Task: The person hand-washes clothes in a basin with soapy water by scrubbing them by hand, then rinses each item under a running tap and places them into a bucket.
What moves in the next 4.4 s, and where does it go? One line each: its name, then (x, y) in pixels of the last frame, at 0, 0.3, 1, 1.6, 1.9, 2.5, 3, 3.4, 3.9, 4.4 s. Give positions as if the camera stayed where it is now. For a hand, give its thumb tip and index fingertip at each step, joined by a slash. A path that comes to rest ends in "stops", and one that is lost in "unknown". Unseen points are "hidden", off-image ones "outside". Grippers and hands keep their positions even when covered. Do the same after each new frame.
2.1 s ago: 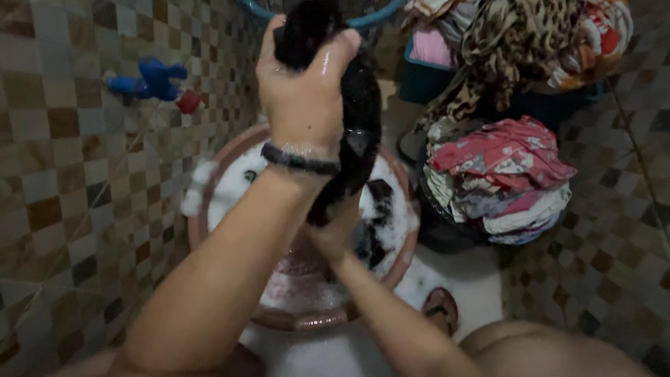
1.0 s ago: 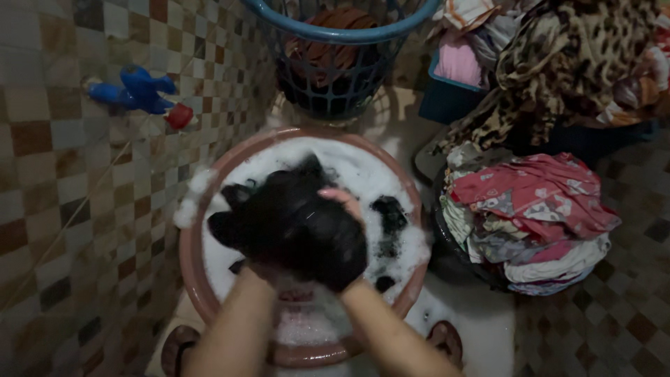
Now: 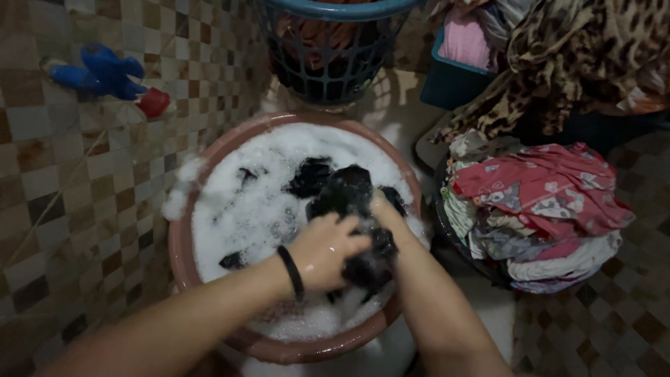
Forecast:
black garment: (354, 225) (339, 227) (307, 189) (277, 195) (326, 159) (361, 196) (370, 203) (339, 138) outside outside
left hand: (346, 276)/(367, 248) (350, 275)/(361, 265) (287, 183)/(335, 171) (226, 166)/(241, 147) (287, 149)/(266, 103) (354, 223)/(367, 191) (363, 233)/(374, 208) (333, 173)/(328, 118) outside (316, 35)/(320, 48)
right hand: (350, 181)/(340, 182) (337, 166)/(326, 170) (283, 199)/(291, 200) (294, 209)/(300, 196) (356, 149)/(352, 141) (355, 173)/(345, 153) (366, 179)/(359, 153) (330, 148)/(315, 137) (384, 132)/(365, 115) (339, 179)/(342, 167)

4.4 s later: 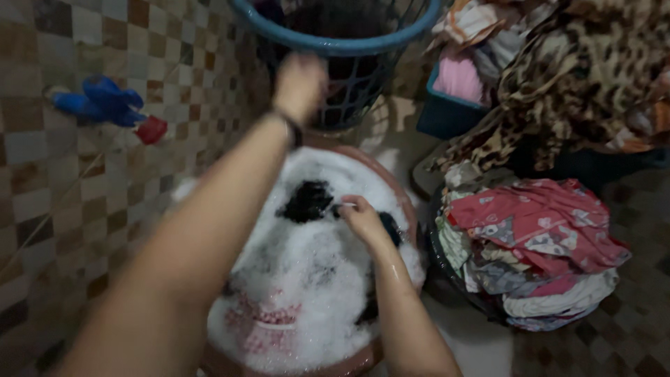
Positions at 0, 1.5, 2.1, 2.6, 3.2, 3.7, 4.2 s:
pink checked cloth: (264, 325) (208, 287) (275, 278) (297, 286) (243, 250) (225, 298) (277, 282)
black and brown garment: hidden (308, 297) (327, 302) stops
left hand: (319, 70)/(322, 81) (191, 189)/(182, 207) (302, 286)/(293, 280) (313, 258)/(308, 259) (211, 192)/(211, 178) (226, 214)/(288, 228) (342, 287)/(334, 283)
right hand: (339, 209)/(342, 196) (383, 219)/(393, 210) (308, 304)/(321, 267) (301, 267)/(328, 242) (298, 238)/(350, 200) (307, 266)/(315, 246) (314, 249)/(302, 251)

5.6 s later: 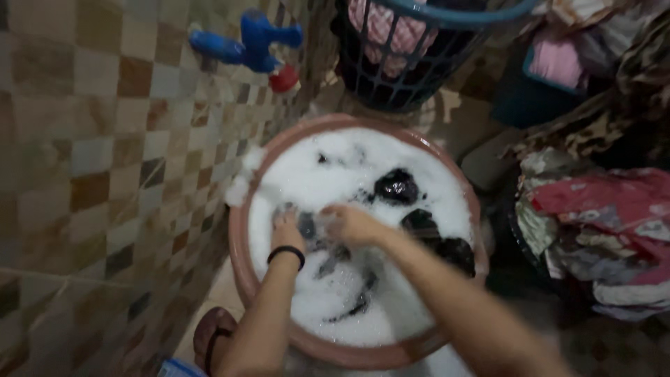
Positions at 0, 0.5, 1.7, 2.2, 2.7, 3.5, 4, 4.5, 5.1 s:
large black garment: (325, 251) (327, 252) (361, 229) (341, 249) (355, 266) (447, 194) (298, 100) (378, 179) (346, 228)
left hand: (307, 237)/(291, 211) (332, 285)/(331, 269) (348, 225)/(326, 214) (307, 254)/(299, 241) (321, 243)/(310, 240) (537, 117)/(526, 113) unknown
right hand: (327, 236)/(325, 222) (358, 278)/(357, 267) (404, 214)/(407, 187) (378, 265)/(367, 244) (415, 264)/(406, 255) (335, 260)/(396, 221) (328, 218)/(370, 203) (430, 18)/(423, 34) (371, 210)/(378, 188)

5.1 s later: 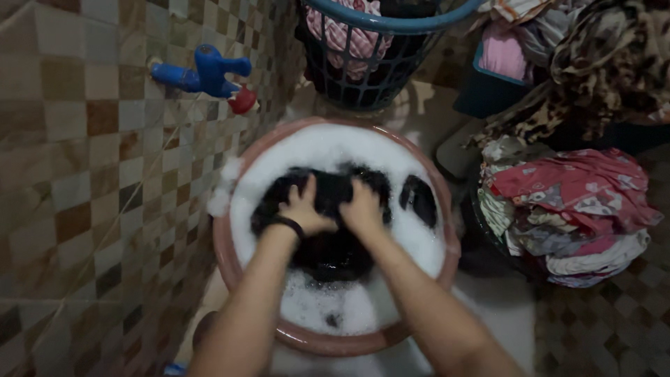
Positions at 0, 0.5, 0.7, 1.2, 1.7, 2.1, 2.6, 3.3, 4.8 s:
large black garment: (325, 220) (341, 218) (346, 160) (378, 151) (371, 166) (399, 130) (382, 141) (417, 175) outside
left hand: (333, 230)/(308, 177) (363, 236)/(311, 164) (368, 235)/(304, 160) (279, 135)/(261, 120) (359, 159)/(365, 144) (342, 204)/(347, 175) (332, 137)/(333, 95) (443, 238)/(439, 216) (318, 123)/(330, 117)
right hand: (347, 202)/(351, 180) (357, 182)/(352, 168) (362, 107)/(357, 75) (481, 172)/(448, 140) (384, 179)/(368, 167) (469, 84)/(450, 71) (459, 137)/(447, 134) (378, 125)/(374, 120) outside

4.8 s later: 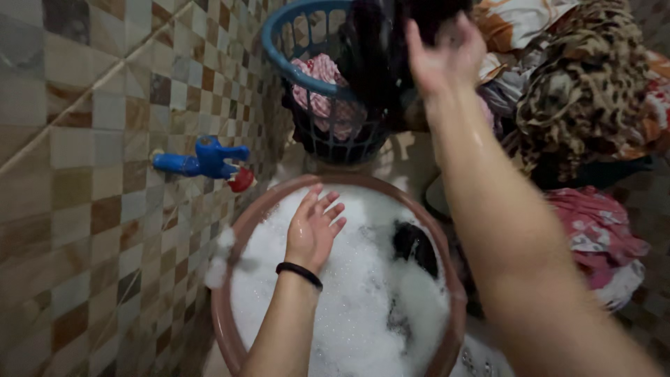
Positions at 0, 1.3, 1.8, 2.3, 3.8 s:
black and brown garment: (416, 249) (361, 295) (392, 239) (350, 257) (395, 265)
left hand: (312, 196)/(323, 187) (367, 325)/(356, 285) (347, 275)/(350, 272) (267, 188)/(271, 171) (331, 264)/(328, 252)
right hand: (469, 18)/(462, 10) (359, 279)/(354, 278) (467, 142)/(458, 131) (471, 166)/(464, 162) (482, 185)/(476, 178)

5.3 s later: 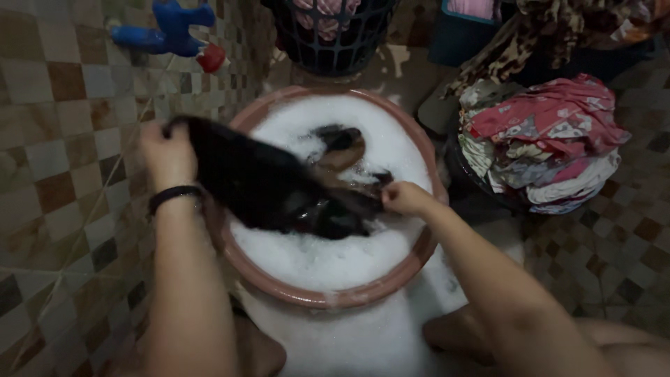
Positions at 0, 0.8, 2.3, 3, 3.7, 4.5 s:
black and brown garment: (288, 188) (293, 198) (258, 106) (324, 136) (350, 117) (367, 134)
left hand: (181, 119)/(175, 120) (331, 247)/(329, 243) (228, 110)/(164, 47) (308, 129)/(275, 118) (320, 123)/(325, 114) (367, 143)/(346, 113)
right hand: (386, 203)/(386, 203) (329, 229)/(329, 217) (392, 98)/(403, 84) (364, 119)/(341, 106) (402, 77)/(380, 67) (356, 120)/(341, 121)

